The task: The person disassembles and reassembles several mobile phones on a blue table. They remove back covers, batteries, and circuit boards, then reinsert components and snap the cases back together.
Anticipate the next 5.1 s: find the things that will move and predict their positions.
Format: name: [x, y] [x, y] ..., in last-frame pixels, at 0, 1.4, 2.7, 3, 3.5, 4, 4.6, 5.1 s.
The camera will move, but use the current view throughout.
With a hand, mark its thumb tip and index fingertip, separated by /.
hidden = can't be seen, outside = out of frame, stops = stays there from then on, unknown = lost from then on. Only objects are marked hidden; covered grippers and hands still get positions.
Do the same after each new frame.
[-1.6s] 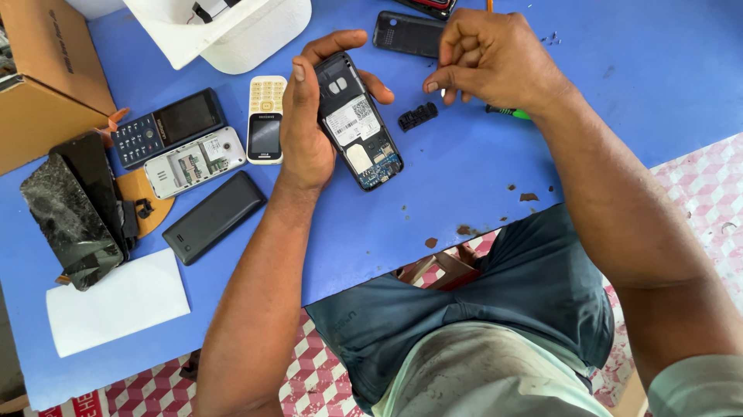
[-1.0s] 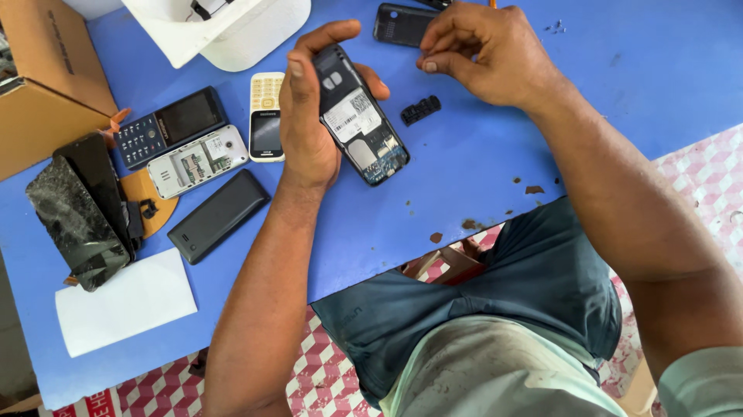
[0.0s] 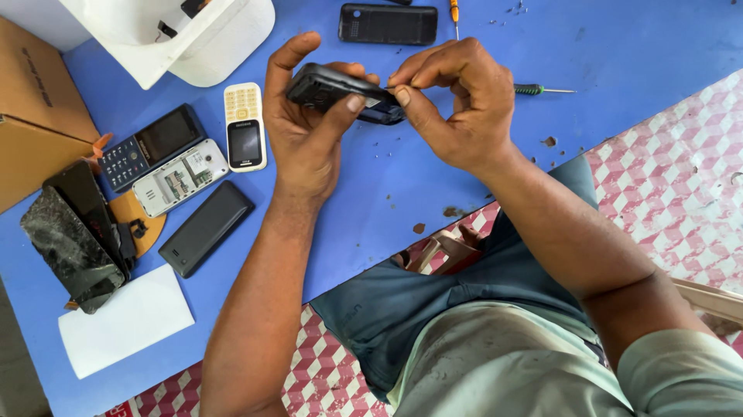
blue phone circuit board with screen: [362, 104] [332, 112] [320, 108] [314, 106] [321, 114] [329, 113] [330, 104] [336, 112]
black phone inner frame: [339, 91] [313, 103] [307, 99] [305, 100] [317, 102] [326, 100] stops
small metal pry tool: [389, 89] hidden [375, 103] [376, 115] [377, 135] [379, 142] [377, 94] [363, 92]
left hand: [359, 99]/[315, 40] [319, 71]/[287, 76] [329, 82]/[268, 79] [325, 78]/[263, 76] [345, 88]/[273, 63] [355, 108]/[291, 53] [358, 99]/[294, 47] [372, 103]/[309, 59]
right hand: [399, 89]/[422, 78] [389, 110]/[410, 106] [384, 107]/[403, 99] [381, 108]/[398, 112] [390, 116]/[396, 113] [388, 124]/[397, 119] [391, 89]/[413, 83] [362, 83]/[383, 79]

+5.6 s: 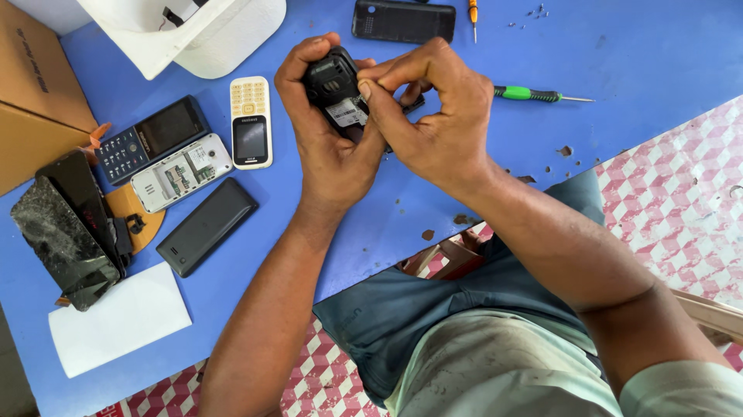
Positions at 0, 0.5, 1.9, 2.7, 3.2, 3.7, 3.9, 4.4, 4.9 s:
blue phone circuit board with screen: [348, 111] [348, 111] hidden hidden [350, 112] [357, 108] [357, 108] [361, 98] [378, 15]
black phone inner frame: [344, 95] [349, 100] [351, 115] [343, 112] [336, 107] [322, 94] [317, 94] [315, 105] [332, 88]
phone front housing with keypad: hidden hidden [367, 134] [353, 116] [361, 112] [370, 103] [370, 103] [381, 93] [402, 15]
small metal pry tool: [366, 87] [350, 84] [379, 60] hidden hidden hidden hidden hidden hidden
left hand: [385, 99]/[325, 56] [372, 97]/[329, 49] [352, 87]/[336, 47] [331, 85]/[323, 32] [325, 97]/[329, 35] [320, 91]/[324, 33] [323, 94]/[329, 40] [298, 90]/[318, 36] [284, 49]/[302, 20]
right hand: [370, 82]/[392, 83] [368, 71]/[388, 64] [382, 62]/[395, 40] [370, 134]/[365, 114] [374, 127]/[368, 116] [387, 114]/[382, 105] [387, 114]/[382, 103] [392, 98]/[391, 94] outside/[411, 17]

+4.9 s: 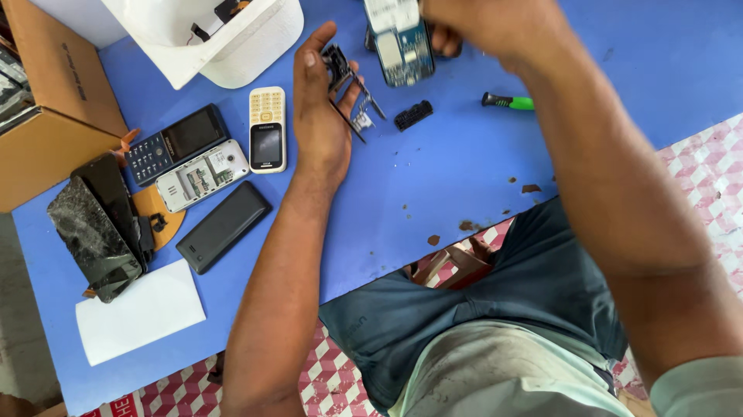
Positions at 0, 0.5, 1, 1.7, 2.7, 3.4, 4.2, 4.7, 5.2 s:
blue phone circuit board with screen: [397, 25] [361, 56] [343, 56] [353, 76] [359, 128] [350, 136] [374, 118] [358, 69] [351, 64]
black phone inner frame: [351, 93] [359, 106] hidden hidden hidden hidden hidden [349, 119] [349, 119]
phone front housing with keypad: [420, 25] [356, 43] [334, 45] [349, 62] [345, 77] [393, 34] stops
small metal pry tool: hidden hidden [359, 13] [373, 45] [395, 64] outside hidden hidden hidden
left hand: [308, 56]/[325, 29] [361, 82]/[331, 38] [359, 84]/[314, 50] [358, 96]/[322, 41] [391, 114]/[324, 41] [329, 99]/[366, 45] [334, 57]/[350, 34] [312, 69]/[291, 28] [331, 76]/[290, 31]
right hand: [427, 9]/[429, 28] [397, 47]/[388, 45] [382, 2]/outside [388, 35]/[378, 27] [378, 46]/[372, 36] outside [385, 113]/[381, 60] [431, 73]/[419, 70] [419, 46]/[421, 29]

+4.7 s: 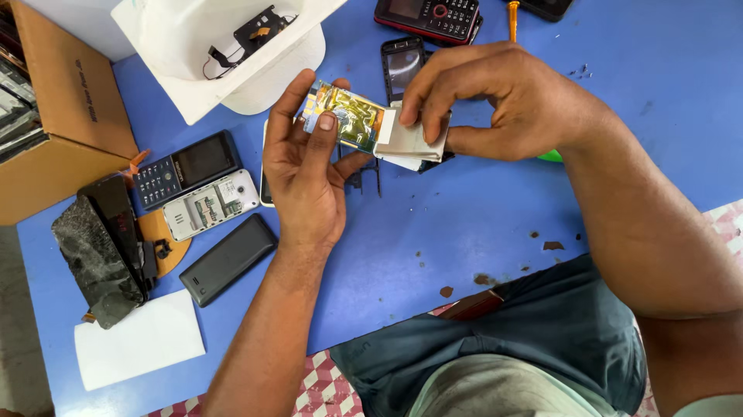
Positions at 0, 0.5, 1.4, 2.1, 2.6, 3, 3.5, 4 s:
blue phone circuit board with screen: [371, 127] [364, 122] [430, 27] [359, 108] [382, 122] [382, 129] [384, 167] [404, 166]
black phone inner frame: [360, 171] [360, 171] [333, 120] [321, 118] [314, 117] stops
orange screwdriver: [513, 23] [513, 23] [513, 23] [513, 23] [524, 50] [506, 43] [454, 83] hidden
left hand: [324, 125]/[305, 80] [343, 134]/[303, 85] [354, 135]/[333, 88] [349, 125]/[338, 97] [366, 137]/[368, 119] [367, 142]/[369, 121] [366, 152]/[377, 135] [390, 159]/[389, 127]
right hand: [446, 136]/[435, 136] [436, 108]/[438, 95] outside outside [520, 43]/[538, 16] [510, 44]/[517, 17] [455, 74]/[431, 29] [367, 220]/[348, 164]

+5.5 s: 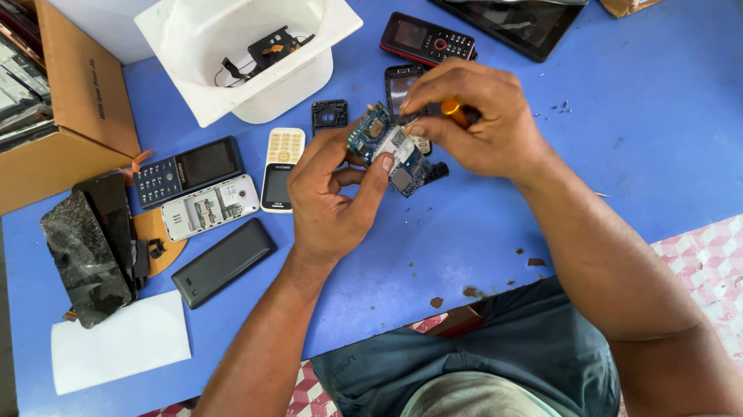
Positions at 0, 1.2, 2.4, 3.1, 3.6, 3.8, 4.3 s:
blue phone circuit board with screen: [391, 148] [406, 164] [388, 161] [375, 147] [380, 154] [378, 155] [378, 162]
orange screwdriver: [454, 111] [435, 135] [419, 128] [438, 122] [451, 122] [443, 145] [431, 153]
left hand: [389, 159]/[377, 122] [402, 166]/[394, 141] [366, 161]/[365, 138] [365, 152]/[330, 128] [369, 157]/[351, 130] [373, 159]/[353, 129] [366, 159]/[354, 127]
right hand: [407, 130]/[413, 106] [396, 139]/[389, 127] [390, 145]/[375, 118] [394, 135]/[380, 114] [397, 126]/[397, 112] [395, 132]/[394, 116] [395, 147]/[395, 139]

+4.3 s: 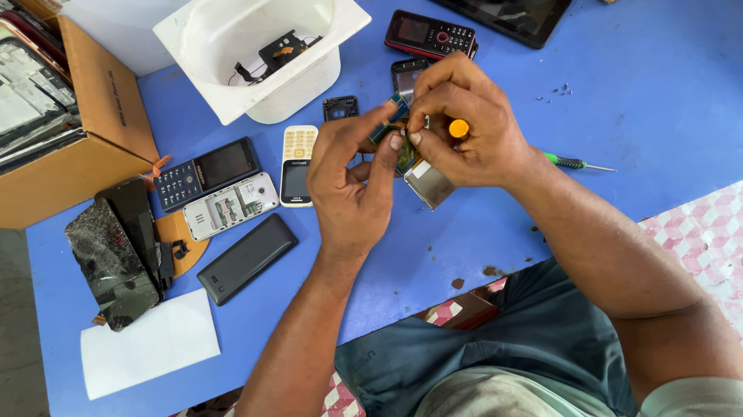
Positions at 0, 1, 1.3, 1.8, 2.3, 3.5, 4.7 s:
blue phone circuit board with screen: [406, 142] [424, 158] [427, 166] [426, 170] [422, 155] [350, 134] [418, 155]
orange screwdriver: [459, 130] [504, 125] [508, 110] [512, 110] [506, 102] hidden hidden
left hand: [397, 139]/[386, 108] [414, 156]/[404, 118] [415, 155]/[408, 118] [407, 152]/[408, 126] [400, 144]/[401, 123] [325, 118]/[325, 104] [380, 144]/[389, 121]
right hand: [419, 129]/[421, 121] [445, 140]/[445, 119] [452, 134]/[448, 116] [453, 139]/[449, 122] [452, 114]/[443, 107] [435, 179]/[419, 142] [420, 143]/[427, 126]

